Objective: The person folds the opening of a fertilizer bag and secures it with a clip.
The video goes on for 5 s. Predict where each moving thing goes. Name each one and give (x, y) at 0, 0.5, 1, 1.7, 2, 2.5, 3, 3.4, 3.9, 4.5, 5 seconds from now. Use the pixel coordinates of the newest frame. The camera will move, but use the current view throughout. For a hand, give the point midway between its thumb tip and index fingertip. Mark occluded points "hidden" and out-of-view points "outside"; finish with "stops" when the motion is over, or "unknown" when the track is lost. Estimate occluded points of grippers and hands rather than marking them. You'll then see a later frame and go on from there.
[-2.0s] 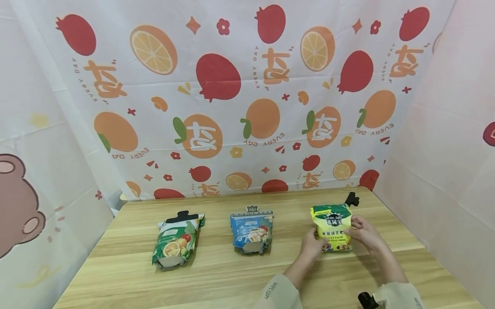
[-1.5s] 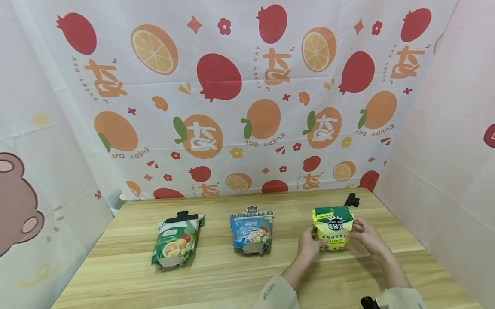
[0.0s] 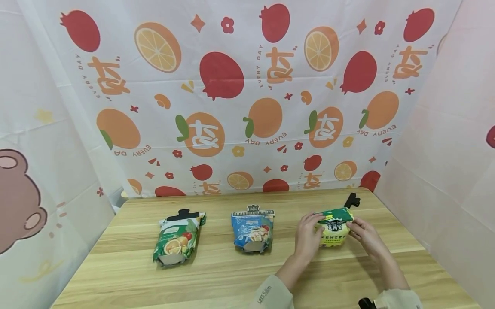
right hand: (334, 221) (336, 217) (336, 220) (326, 221) (322, 225) (322, 226) (319, 226) (319, 225) (326, 224) stops

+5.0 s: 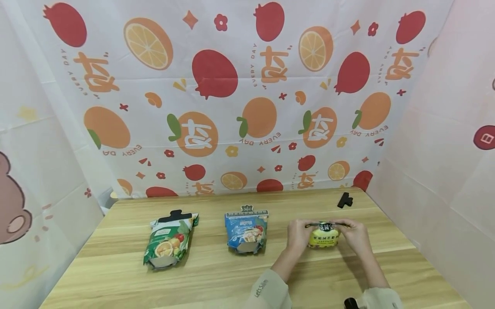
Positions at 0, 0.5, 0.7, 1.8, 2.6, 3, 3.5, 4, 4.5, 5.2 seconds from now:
black bag clip: (345, 201) (345, 201) (345, 201) (345, 201) (345, 201) (345, 201) (344, 211) (346, 213) (347, 217) (345, 205)
right hand: (321, 225) (321, 225) (321, 225) (326, 208) (328, 212) (325, 212) (338, 213) (341, 218) (343, 216) (338, 200)

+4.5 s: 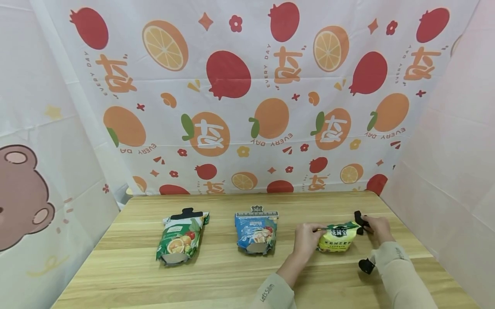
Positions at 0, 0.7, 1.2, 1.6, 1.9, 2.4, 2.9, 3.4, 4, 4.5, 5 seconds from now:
black bag clip: (360, 221) (358, 209) (354, 201) (349, 211) (344, 218) (342, 222) (340, 221) (338, 224) (339, 225) (338, 220) (334, 216)
left hand: (316, 231) (316, 231) (316, 231) (316, 231) (315, 230) (313, 229) (312, 226) (310, 226) (309, 226) (306, 228) (308, 235)
right hand: (355, 220) (351, 204) (346, 196) (338, 208) (335, 216) (332, 221) (330, 221) (325, 223) (330, 220) (336, 236) (332, 233)

